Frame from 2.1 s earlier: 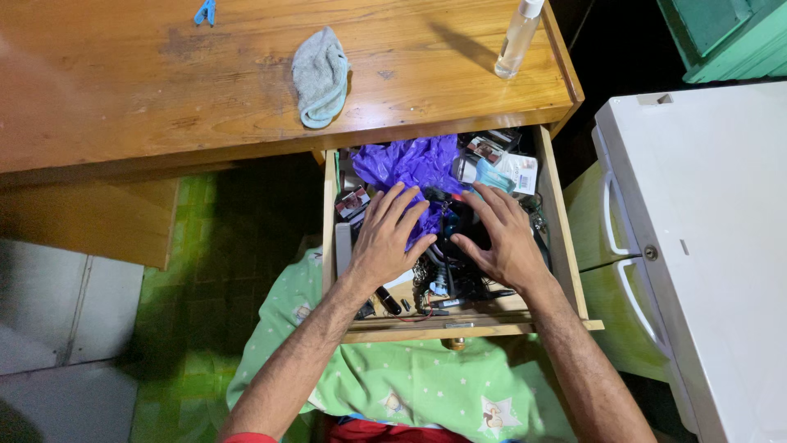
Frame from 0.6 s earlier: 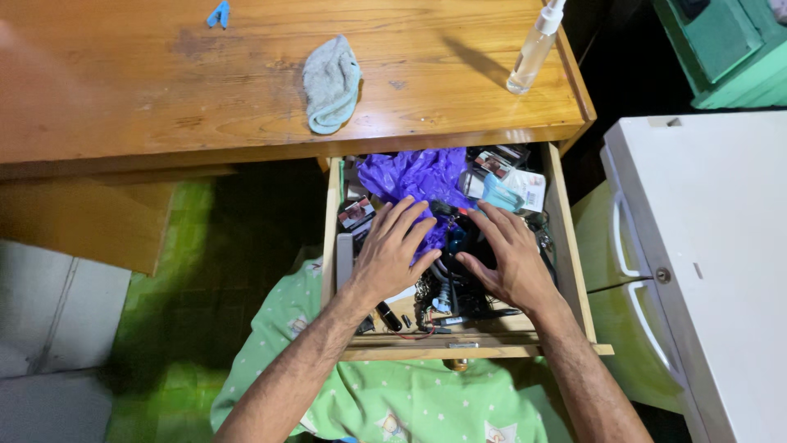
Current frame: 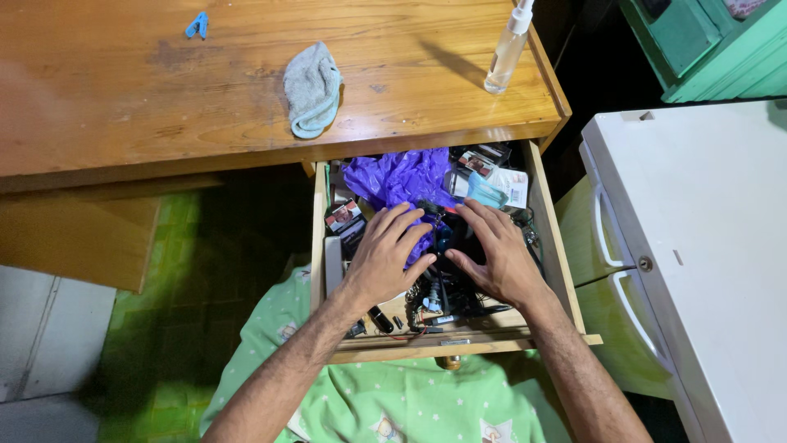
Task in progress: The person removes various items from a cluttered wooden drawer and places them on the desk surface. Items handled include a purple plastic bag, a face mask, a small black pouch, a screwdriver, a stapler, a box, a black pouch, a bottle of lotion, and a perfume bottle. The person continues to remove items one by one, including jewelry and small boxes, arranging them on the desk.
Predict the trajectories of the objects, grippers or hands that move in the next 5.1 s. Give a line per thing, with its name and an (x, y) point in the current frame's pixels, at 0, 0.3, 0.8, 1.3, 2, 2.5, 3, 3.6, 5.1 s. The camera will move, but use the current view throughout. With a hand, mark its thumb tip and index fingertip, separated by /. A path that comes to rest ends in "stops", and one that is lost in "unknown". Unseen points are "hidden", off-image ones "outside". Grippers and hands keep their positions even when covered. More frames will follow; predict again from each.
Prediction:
purple plastic bag: (401, 180) (401, 180) (401, 180) (401, 180) (401, 180) (403, 185) (403, 192) (393, 198) (375, 219)
left hand: (433, 259)/(427, 226) (438, 257)/(435, 223) (417, 230)/(410, 202) (392, 206)/(382, 184) (387, 231)/(404, 191) (397, 218)/(395, 204) (404, 235)/(399, 220) (401, 260)/(396, 243) (345, 192)/(340, 179)
right hand: (450, 254)/(459, 206) (455, 254)/(470, 199) (445, 250)/(448, 209) (418, 225)/(417, 189) (417, 224)/(415, 190) (420, 230)/(421, 190) (427, 232)/(425, 199) (429, 239)/(425, 207) (430, 239)/(427, 216)

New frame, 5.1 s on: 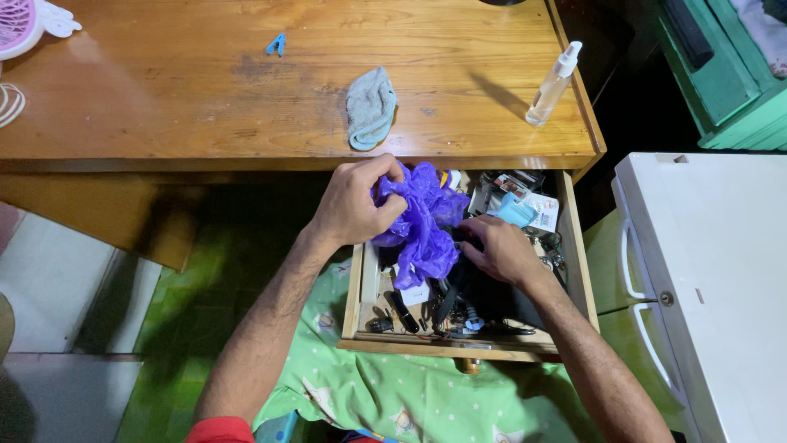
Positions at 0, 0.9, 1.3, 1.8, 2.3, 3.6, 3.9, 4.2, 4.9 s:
purple plastic bag: (422, 219) (413, 208) (437, 192) (470, 141) (474, 61) (453, 41) (452, 45) (453, 52) (453, 52)
gray-blue cloth: (371, 108) (371, 108) (371, 108) (371, 108) (371, 108) (371, 108) (371, 108) (374, 85) (331, 99)
left hand: (399, 193)/(396, 181) (379, 154)/(377, 146) (374, 144)/(367, 133) (378, 118)/(369, 103) (387, 101)/(389, 84) (406, 115)/(400, 76) (399, 119)/(395, 74) (384, 121)/(377, 79) (343, 131)/(326, 99)
right hand: (464, 247)/(463, 226) (456, 241)/(451, 213) (494, 203)/(491, 193) (528, 136)/(528, 127) (518, 78)/(548, 41) (468, 104)/(494, 36) (470, 116)/(488, 62) (478, 124)/(495, 64) (476, 144)/(485, 86)

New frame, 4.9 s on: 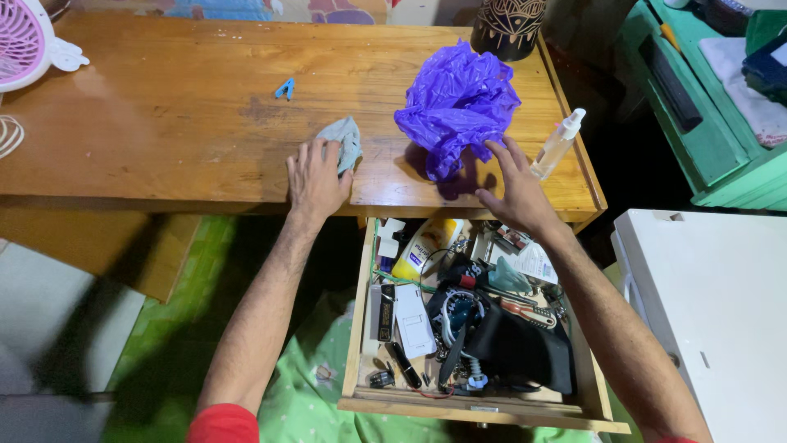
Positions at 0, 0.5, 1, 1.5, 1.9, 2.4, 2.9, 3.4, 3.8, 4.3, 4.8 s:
black and silver clip holder: hidden hidden hidden hidden hidden hidden (403, 247) (448, 260) (456, 251) (448, 252) (417, 221)
left hand: (349, 174)/(335, 143) (418, 246)/(409, 225) (390, 248)/(396, 241) (388, 244)/(390, 240) (387, 247)/(386, 234) (391, 255)/(382, 237) (404, 254)/(389, 243) (434, 257)/(435, 255) (438, 268)/(442, 254) (427, 267)/(432, 253) (390, 247)/(389, 238)
right hand: (479, 195)/(490, 142) (456, 242)/(455, 201) (449, 283)/(445, 256) (447, 289)/(443, 265) (444, 294)/(436, 272) (446, 299)/(434, 279) (446, 298)/(434, 277) (455, 273)/(450, 255) (469, 259)/(468, 254) (463, 256)/(459, 250) (435, 226)/(430, 226)

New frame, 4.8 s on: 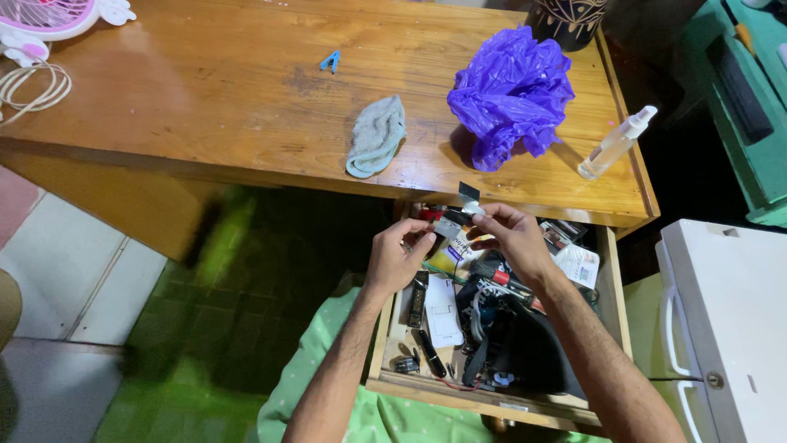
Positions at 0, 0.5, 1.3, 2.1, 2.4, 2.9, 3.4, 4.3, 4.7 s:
black and silver clip holder: (460, 212) (434, 157) (391, 122) (377, 120) stops
small black cylindrical cap: hidden hidden hidden hidden hidden hidden hidden (425, 230) (459, 221)
left hand: (433, 235)/(431, 226) (406, 170)/(404, 148) (368, 159)/(352, 134) (368, 158)/(351, 129) (370, 157)/(354, 130) (371, 154)/(355, 132) (385, 178)/(379, 159) (419, 242)/(415, 229) (451, 258)/(435, 216)
right hand: (479, 218)/(472, 217) (447, 163)/(446, 158) (403, 128)/(413, 108) (385, 135)/(388, 117) (388, 135)/(390, 115) (393, 144)/(395, 125) (426, 205)/(424, 197) (438, 241)/(434, 224) (478, 225)/(463, 213)

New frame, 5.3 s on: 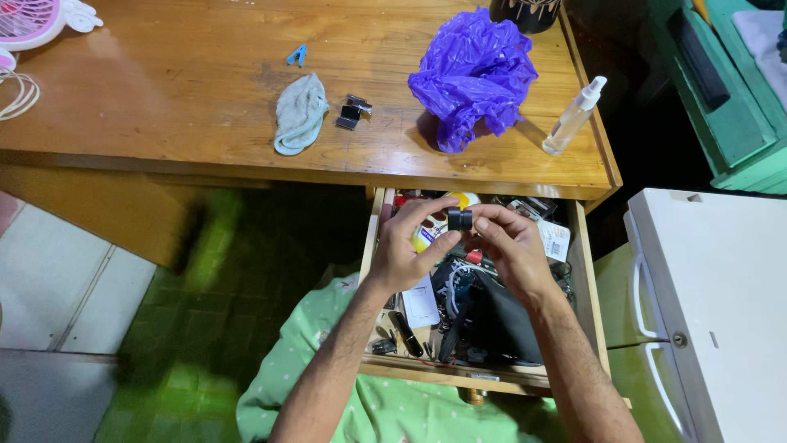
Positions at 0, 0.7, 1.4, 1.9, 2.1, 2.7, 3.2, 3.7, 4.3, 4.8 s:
small black cylindrical cap: (459, 219) (461, 230) (467, 239) (467, 238) (459, 228) (395, 165) (346, 120) (341, 111) stops
light blue plastic packet: (518, 247) (518, 247) (518, 247) (513, 244) (516, 228) (460, 192) (405, 156) (389, 127) (384, 116) (380, 119)
left hand: (455, 238)/(451, 201) (457, 242)/(464, 215) (463, 250)/(471, 225) (463, 250)/(471, 224) (454, 241)/(461, 213) (393, 176)/(394, 152) (348, 132)/(342, 106) (345, 123)/(334, 97) (346, 123)/(335, 98) (348, 127)/(334, 103)
right hand: (482, 223)/(470, 213) (509, 240)/(510, 215) (520, 266)/(530, 246) (528, 261)/(532, 247) (539, 253)/(537, 229) (481, 216)/(484, 194) (419, 177)/(418, 154) (404, 147)/(402, 123) (396, 139)/(396, 114) (388, 143)/(392, 118)

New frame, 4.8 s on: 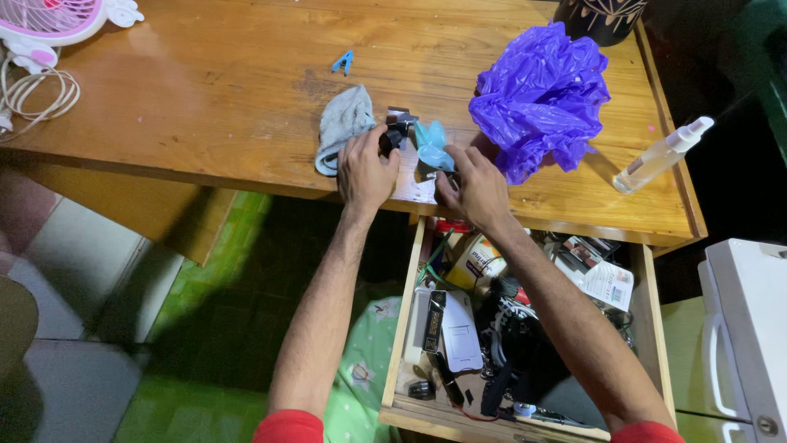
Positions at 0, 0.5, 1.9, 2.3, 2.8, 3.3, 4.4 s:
small black cylindrical cap: (391, 139) (389, 147) (399, 159) stops
left hand: (396, 153)/(384, 128) (395, 153)/(383, 123) (401, 179)/(387, 143) (483, 257)/(483, 234) (532, 308)/(531, 291) (516, 306)/(520, 289) (513, 310)/(517, 295)
right hand: (440, 175)/(447, 148) (469, 199)/(472, 174) (534, 301)/(537, 280) (544, 316)/(545, 294) (551, 320)/(553, 298) (552, 325)/(553, 303) (551, 325)/(553, 307)

